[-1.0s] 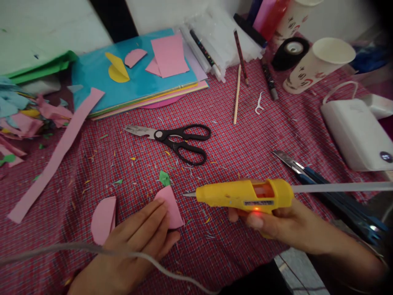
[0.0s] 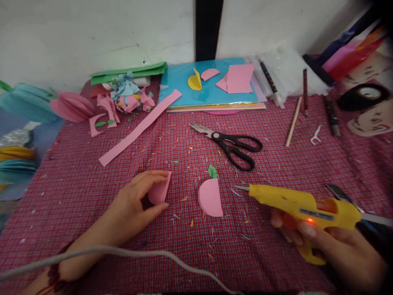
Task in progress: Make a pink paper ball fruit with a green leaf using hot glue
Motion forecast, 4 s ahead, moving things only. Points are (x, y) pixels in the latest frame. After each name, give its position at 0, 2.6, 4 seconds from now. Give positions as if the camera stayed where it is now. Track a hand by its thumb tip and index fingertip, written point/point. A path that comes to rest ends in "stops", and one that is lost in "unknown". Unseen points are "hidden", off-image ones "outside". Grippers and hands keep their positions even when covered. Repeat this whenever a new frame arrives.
yellow hot glue gun: (305, 210) (278, 228) (272, 214)
right hand: (291, 226)/(280, 228) (275, 244)/(256, 220) (265, 232)/(250, 209)

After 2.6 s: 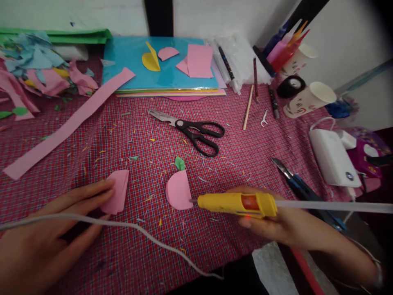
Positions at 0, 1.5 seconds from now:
yellow hot glue gun: (239, 204) (234, 193)
right hand: (237, 220)/(222, 202) (229, 211)/(217, 192)

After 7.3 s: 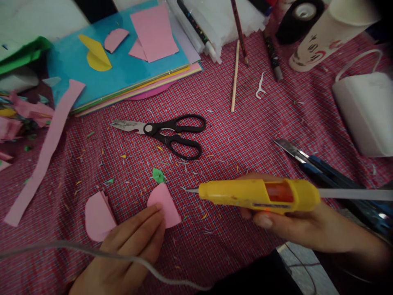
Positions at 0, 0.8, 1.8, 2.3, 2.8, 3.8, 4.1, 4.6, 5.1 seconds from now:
yellow hot glue gun: (263, 196) (260, 195) (269, 179) (265, 181) (265, 180) (261, 184) (260, 185) (258, 183) (248, 191)
folded pink paper half-circle: hidden hidden hidden hidden hidden (101, 213) (100, 213) (98, 217) (81, 258)
right hand: (248, 219)/(238, 208) (248, 217)/(242, 211) (256, 202)/(249, 206) (251, 198)/(248, 205) (252, 199)/(247, 204) (246, 204)/(243, 207) (247, 206)/(244, 209) (248, 206)/(242, 206) (243, 220)/(239, 215)

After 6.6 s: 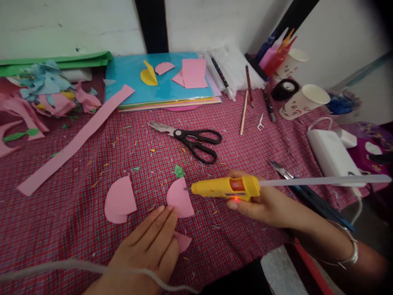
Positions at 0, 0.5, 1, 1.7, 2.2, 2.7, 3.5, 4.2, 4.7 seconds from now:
yellow hot glue gun: (228, 188) (247, 172) (250, 156) (255, 160) stops
folded pink paper half-circle: (182, 242) (183, 242) (183, 243) (187, 246) (185, 247) (186, 246) stops
left hand: (168, 248)/(175, 242) (174, 245)/(180, 236) (171, 246)/(180, 238) (177, 250)/(185, 241) (174, 253)/(188, 239) (172, 253)/(187, 241) (169, 257)/(189, 238) (175, 254)/(191, 238) (179, 245)/(189, 240)
right hand: (225, 204)/(226, 195) (236, 180)/(238, 164) (257, 169)/(253, 157) (185, 201)/(183, 203) (189, 207)/(186, 206) (186, 206)/(188, 206) (185, 201)/(188, 207) (184, 191)/(186, 198) (181, 180)/(186, 184)

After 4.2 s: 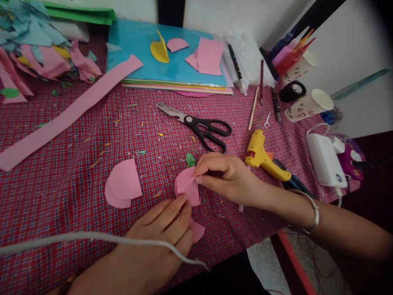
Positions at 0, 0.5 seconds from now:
left hand: (180, 240)/(196, 225) (189, 231)/(194, 227)
right hand: (195, 178)/(197, 186) (195, 167)/(199, 172)

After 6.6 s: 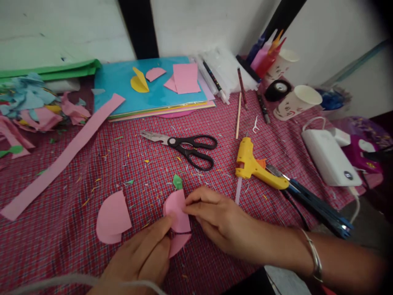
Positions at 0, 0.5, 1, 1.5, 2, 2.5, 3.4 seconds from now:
folded pink paper half-circle: hidden (180, 245) (180, 245) (172, 244) (159, 244) (166, 239) (169, 218)
right hand: (199, 215)/(179, 217) (197, 217)/(175, 212) (195, 217)/(174, 212) (199, 212)/(180, 215) (198, 223)/(186, 229) (192, 221)/(187, 229) (251, 173)/(250, 156)

